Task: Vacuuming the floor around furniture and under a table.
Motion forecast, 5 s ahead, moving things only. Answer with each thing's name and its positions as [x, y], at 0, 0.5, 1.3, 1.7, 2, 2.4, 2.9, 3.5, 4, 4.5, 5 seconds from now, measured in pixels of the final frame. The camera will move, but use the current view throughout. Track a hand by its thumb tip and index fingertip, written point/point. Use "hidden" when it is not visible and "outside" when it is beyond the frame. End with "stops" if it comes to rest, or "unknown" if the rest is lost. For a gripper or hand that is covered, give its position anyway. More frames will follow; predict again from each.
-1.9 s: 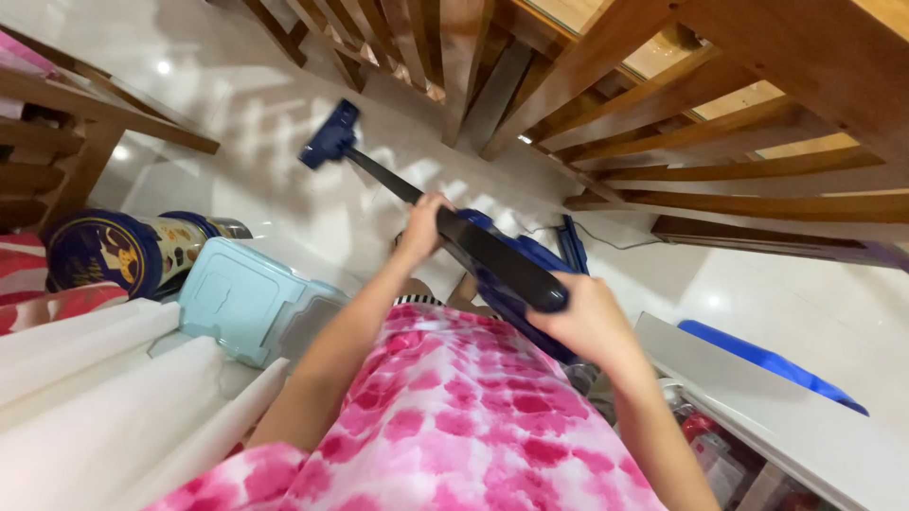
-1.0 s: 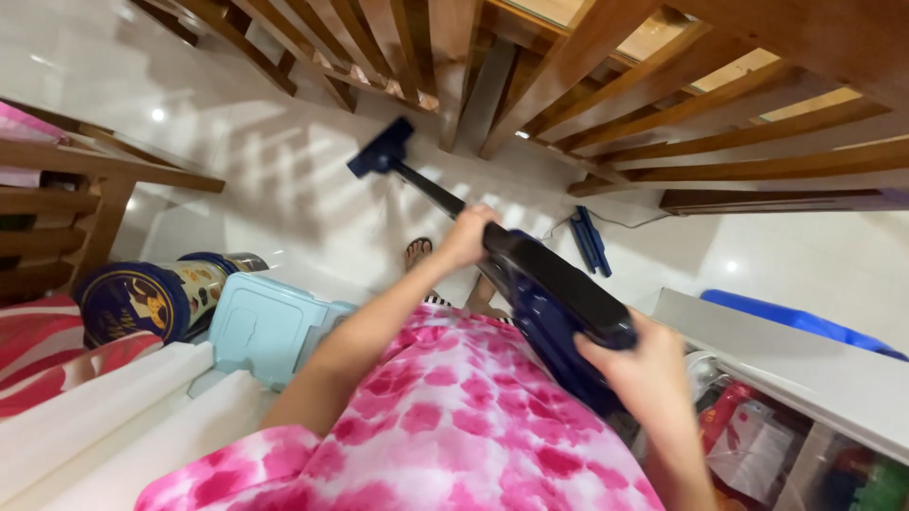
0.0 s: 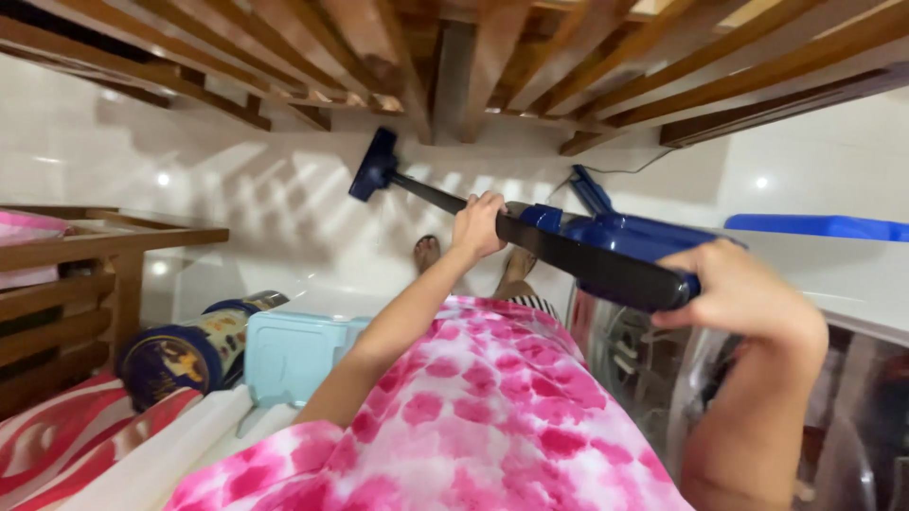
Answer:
blue and black stick vacuum: [537, 236] [568, 214] [580, 223] [571, 219] [570, 217] [616, 229] [608, 217] [650, 176] [694, 133] [662, 152] [548, 205]
blue plastic vacuum attachment: [591, 192] [591, 192] [591, 192] [591, 192] [591, 192] [602, 195] [730, 168] outside outside outside outside
left hand: [503, 229]/[502, 213] [522, 219]/[522, 197] [553, 217]/[552, 205] [549, 227]/[553, 214] [556, 228]/[560, 211] [575, 223]/[575, 214] [580, 221]/[584, 202] [615, 190]/[610, 162] [651, 162]/[640, 136] [613, 176]/[605, 151] [498, 213]/[501, 194]
right hand: [650, 325]/[651, 289] [680, 267]/[671, 242] [635, 172]/[630, 165] [576, 195]/[579, 184] [573, 183]/[582, 170] [586, 169]/[583, 170] [707, 173]/[715, 180] [871, 60]/[877, 61] outside/[830, 12] [884, 36]/outside [674, 232]/[656, 199]

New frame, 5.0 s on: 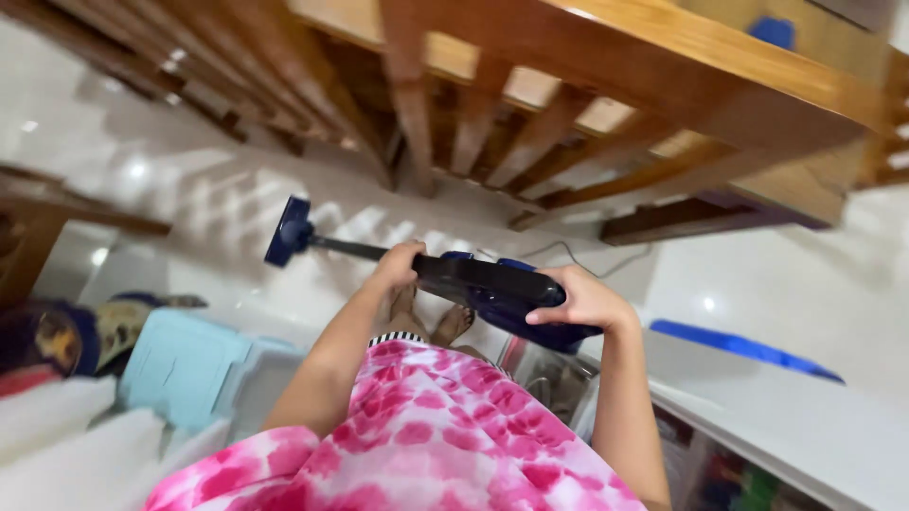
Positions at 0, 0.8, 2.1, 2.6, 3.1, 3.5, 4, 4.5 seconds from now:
blue and black stick vacuum: [452, 275] [502, 306] [340, 256] [337, 258] [327, 277] [306, 252] [335, 274] [255, 262]
left hand: [418, 274]/[424, 257] [475, 297]/[484, 281] [355, 235]/[369, 224] [360, 233]/[371, 222] [349, 250]/[355, 240] [330, 213]/[338, 203] [356, 257]/[363, 234] [285, 222]/[297, 202]
right hand: [533, 322]/[529, 290] [569, 363]/[582, 332] [306, 295]/[339, 303] [268, 309]/[296, 311] [281, 366]/[296, 358] [249, 319]/[266, 309] [282, 352]/[324, 338] [175, 313]/[201, 314]

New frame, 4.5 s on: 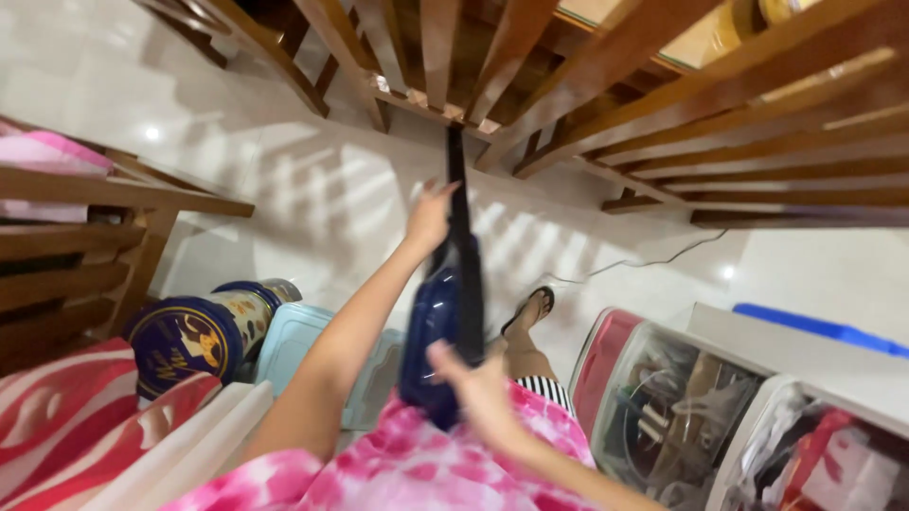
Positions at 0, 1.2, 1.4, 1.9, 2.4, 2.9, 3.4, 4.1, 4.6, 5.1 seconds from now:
blue and black stick vacuum: [454, 270] [423, 198] [415, 220] [422, 315] [429, 283] [414, 346] [387, 296] [352, 258] [365, 308] [412, 285]
left hand: [445, 217]/[458, 195] [438, 232]/[432, 239] [422, 260]/[416, 266] [436, 400]/[438, 420] [414, 343]/[430, 361] [405, 439]/[404, 456] [354, 365]/[362, 385] [295, 319]/[294, 341] [314, 376]/[320, 400] [383, 348]/[386, 374]
right hand: [441, 341]/[454, 338] [470, 219]/[474, 223] [459, 205]/[466, 210] [426, 275]/[436, 249] [427, 234]/[458, 207] [415, 280]/[445, 252] [402, 223]/[414, 217] [392, 200]/[397, 205] [394, 238]/[402, 244] [431, 215]/[434, 222]

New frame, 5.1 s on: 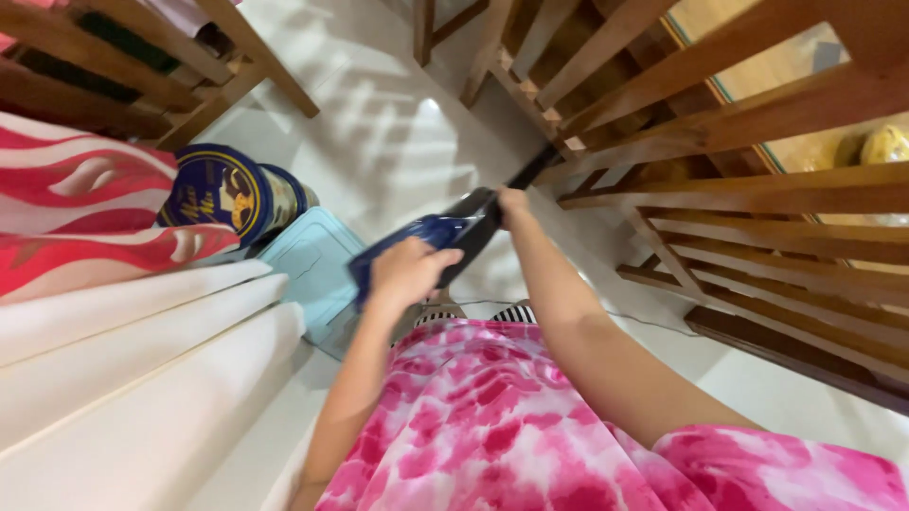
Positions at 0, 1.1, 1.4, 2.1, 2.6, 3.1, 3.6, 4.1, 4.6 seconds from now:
blue and black stick vacuum: [466, 230] [441, 248] [445, 252] [443, 237] [443, 219] [446, 208] [416, 234] [452, 196] [483, 153]
left hand: [456, 253]/[441, 279] [435, 292]/[427, 328] [450, 305]/[443, 334] [442, 284]/[438, 310] [434, 252]/[432, 282] [433, 234]/[431, 267] [401, 278]/[384, 310] [430, 220]/[429, 238] [473, 184]/[468, 195]
right hand: [494, 186]/[492, 193] [446, 206]/[460, 198] [449, 216]/[458, 206] [447, 205]/[461, 189] [454, 183]/[459, 178] [461, 172]/[467, 169] [443, 206]/[447, 200] [465, 171]/[496, 165] [495, 185]/[509, 197]

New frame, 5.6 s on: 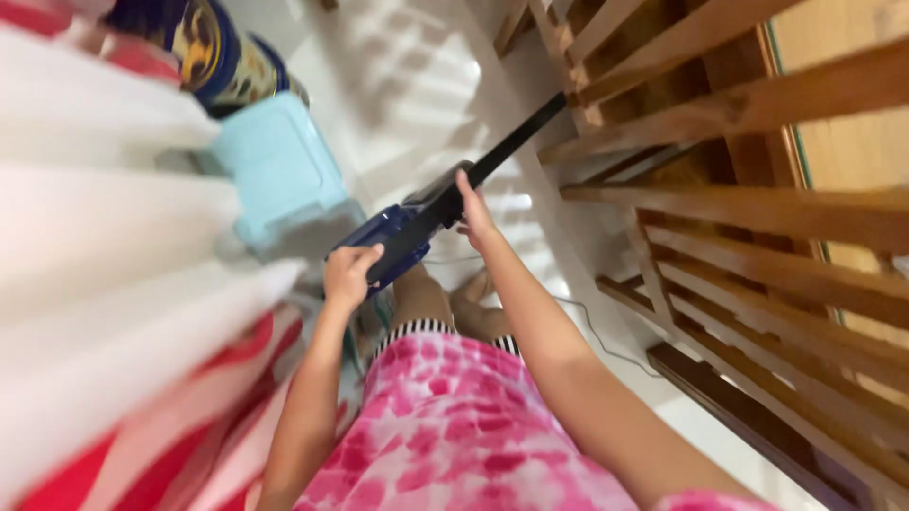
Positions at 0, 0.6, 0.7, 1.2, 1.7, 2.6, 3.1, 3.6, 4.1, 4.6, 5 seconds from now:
blue and black stick vacuum: [429, 213] [353, 361] [342, 379] [401, 337] [611, 364] [624, 408] [541, 283] [685, 387] [569, 280] [568, 398] [561, 406]
left hand: [384, 248]/[383, 258] [298, 430]/[320, 457] [280, 460]/[312, 483] [409, 412]/[442, 423] [627, 392]/[613, 380] [573, 332]/[577, 319] [487, 222]/[496, 191] [607, 309]/[617, 294] [509, 213]/[506, 183] [527, 317]/[538, 298] [511, 319]/[534, 311]
right hand: [461, 176]/[470, 184] [369, 300]/[379, 304] [356, 314]/[367, 320] [381, 269]/[383, 265] [668, 413]/[677, 348] outside [605, 408]/[632, 373] outside/[842, 502] [670, 438]/[701, 389] outside outside

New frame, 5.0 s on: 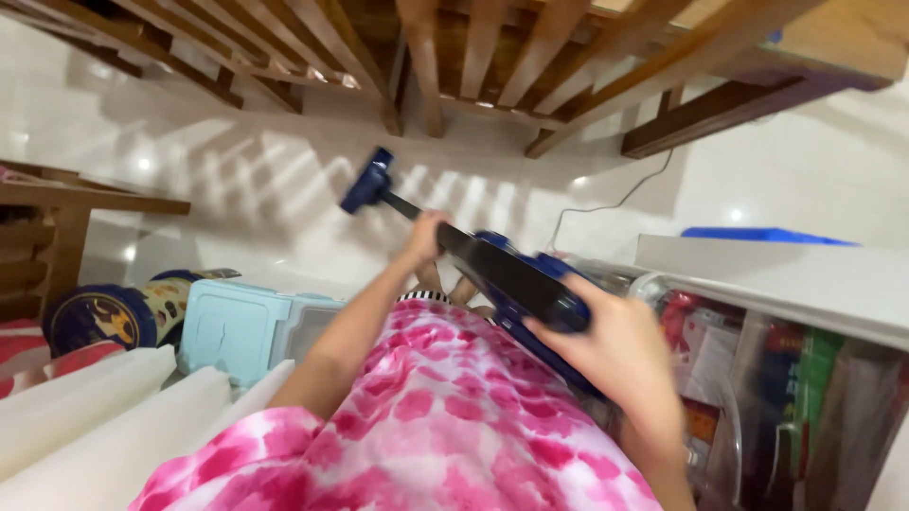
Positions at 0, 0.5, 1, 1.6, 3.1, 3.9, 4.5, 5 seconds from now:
blue and black stick vacuum: [480, 258] [525, 293] [517, 302] [463, 301] [466, 238] [478, 255] [479, 322] [485, 237]
left hand: [446, 246]/[449, 225] [481, 266]/[485, 249] [497, 264]/[510, 251] [466, 264]/[479, 257] [453, 210]/[476, 178] [474, 227]/[496, 225] [469, 287]/[487, 276] [453, 224]/[486, 201]
right hand: [527, 321]/[558, 287] [590, 368]/[631, 339] [542, 395]/[579, 395] [440, 410]/[485, 401] [444, 317]/[456, 311] [452, 326]/[479, 326] [448, 431]/[474, 417] [457, 306]/[472, 297]

